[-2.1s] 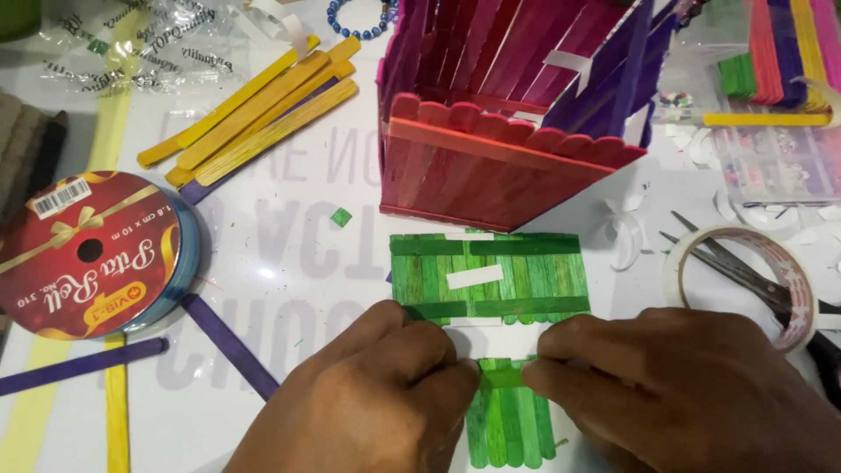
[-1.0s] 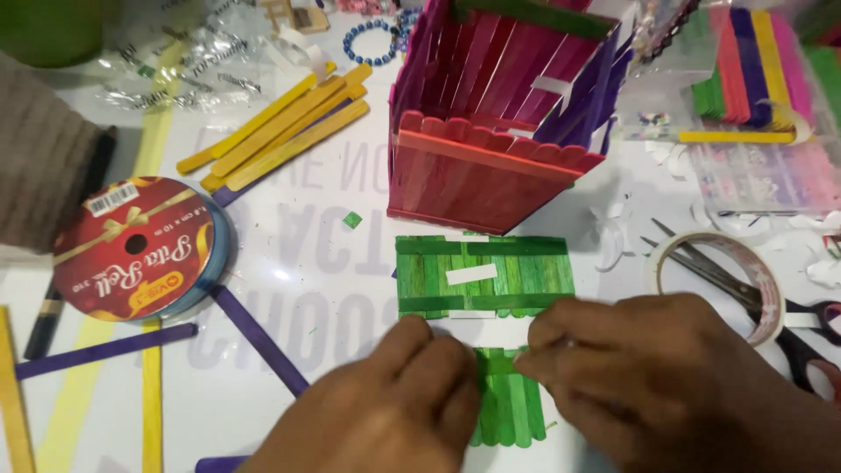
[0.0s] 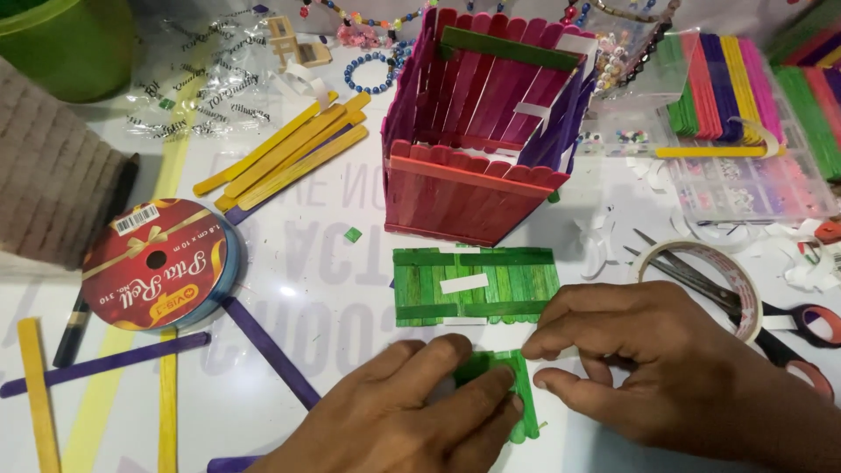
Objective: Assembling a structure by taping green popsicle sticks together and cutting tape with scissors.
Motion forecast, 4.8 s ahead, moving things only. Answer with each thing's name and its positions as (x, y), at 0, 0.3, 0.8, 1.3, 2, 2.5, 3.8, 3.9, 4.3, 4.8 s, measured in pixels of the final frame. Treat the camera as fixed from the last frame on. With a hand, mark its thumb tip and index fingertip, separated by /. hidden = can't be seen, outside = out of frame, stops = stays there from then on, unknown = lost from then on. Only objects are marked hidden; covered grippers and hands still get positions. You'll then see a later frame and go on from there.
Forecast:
left hand: (506, 415)/(516, 399) (518, 402)/(510, 373) (518, 396)/(513, 371) (517, 391)/(512, 366) (515, 394)/(516, 373) (513, 393)/(516, 370) (512, 435)/(464, 372) outside/(458, 360) outside/(458, 362) outside/(459, 359)
right hand: (538, 381)/(529, 365) (535, 383)/(520, 362) (538, 396)/(515, 368) (535, 408)/(521, 367) (534, 402)/(514, 363) (530, 403)/(506, 359) (540, 361)/(519, 340) (548, 427)/(514, 348) (539, 445)/(505, 342) (533, 441)/(506, 349)

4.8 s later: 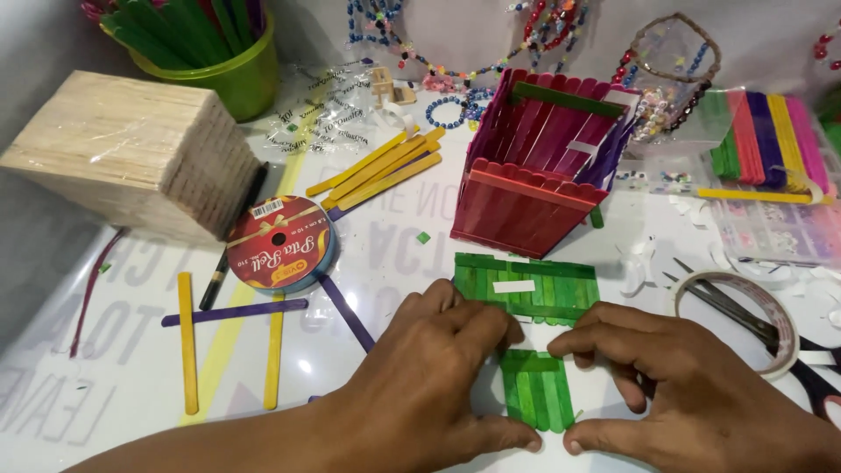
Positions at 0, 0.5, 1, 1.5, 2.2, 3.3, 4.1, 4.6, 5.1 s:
small green popsicle stick panel: (532, 389) (540, 388) (531, 386) (532, 389) (533, 390) (535, 392) (537, 409) (523, 375) (530, 391)
left hand: (531, 450)/(506, 348) (564, 439)/(523, 389) (539, 420)/(559, 406) (499, 413)/(554, 411) (498, 409)/(555, 410) (538, 426)/(561, 419) (535, 457)/(537, 372) (556, 403)/(526, 419) (569, 435)/(538, 445)
right hand: (566, 442)/(546, 355) (570, 366)/(547, 341) (551, 370)/(548, 356) (551, 374)/(555, 368) (556, 376)/(551, 357) (577, 381)/(564, 345) (573, 426)/(553, 372) (564, 440)/(547, 373) (548, 393)/(551, 394)

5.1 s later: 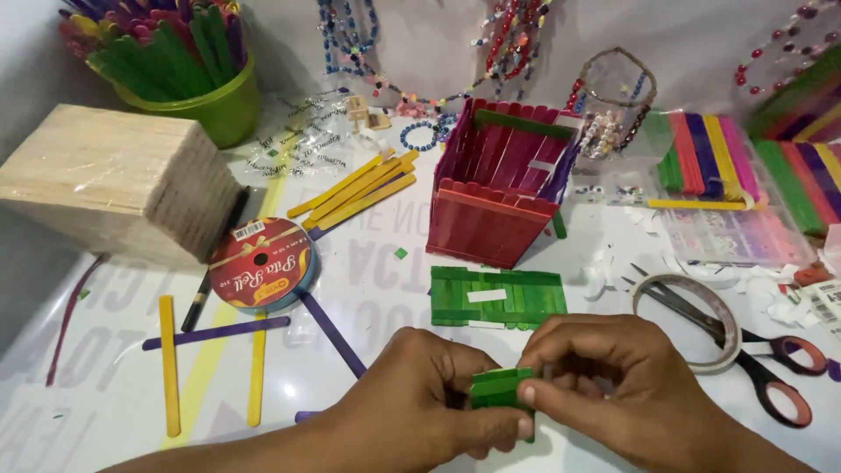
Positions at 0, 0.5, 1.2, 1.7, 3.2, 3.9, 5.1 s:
small green popsicle stick panel: (501, 390) (494, 385) (495, 377) (492, 393) (497, 383) (487, 363) (478, 360)
short green popsicle stick: (530, 409) (530, 409) (530, 409) (530, 409) (530, 409) (530, 409) (559, 362)
left hand: (536, 427)/(509, 438) (522, 401)/(476, 433) (525, 392)/(486, 419) (518, 399)/(452, 426) (520, 391)/(529, 388) (514, 382)/(506, 397) (505, 376)/(507, 372)
right hand: (518, 392)/(521, 392) (510, 384)/(517, 392) (518, 391)/(522, 374) (507, 393)/(517, 400) (522, 380)/(535, 386) (538, 355)/(518, 351) (562, 363)/(562, 359)

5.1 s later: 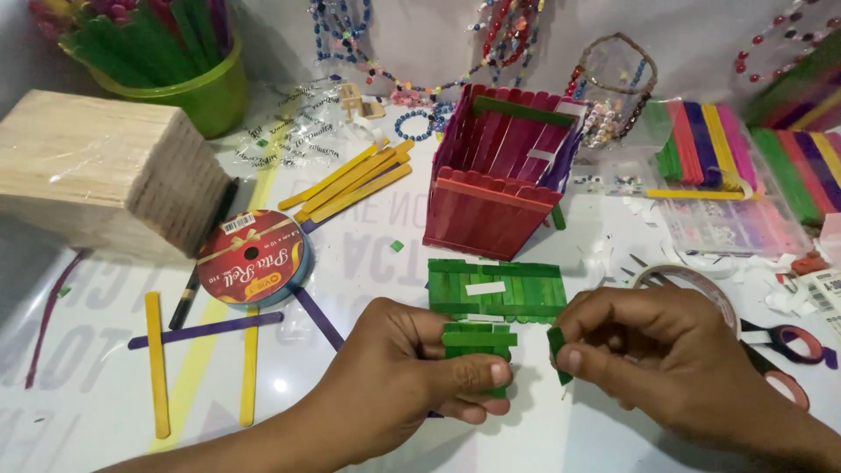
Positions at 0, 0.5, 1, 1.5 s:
small green popsicle stick panel: (478, 356) (490, 367) (498, 375) (502, 385)
short green popsicle stick: (560, 356) (583, 364) (537, 334) (535, 346)
left hand: (506, 372)/(508, 368) (518, 386)/(518, 380) (527, 386)/(528, 391) (529, 401)/(531, 408)
right hand: (563, 357)/(563, 353) (581, 377)/(615, 369) (520, 451)/(521, 304) (504, 433)/(520, 347)

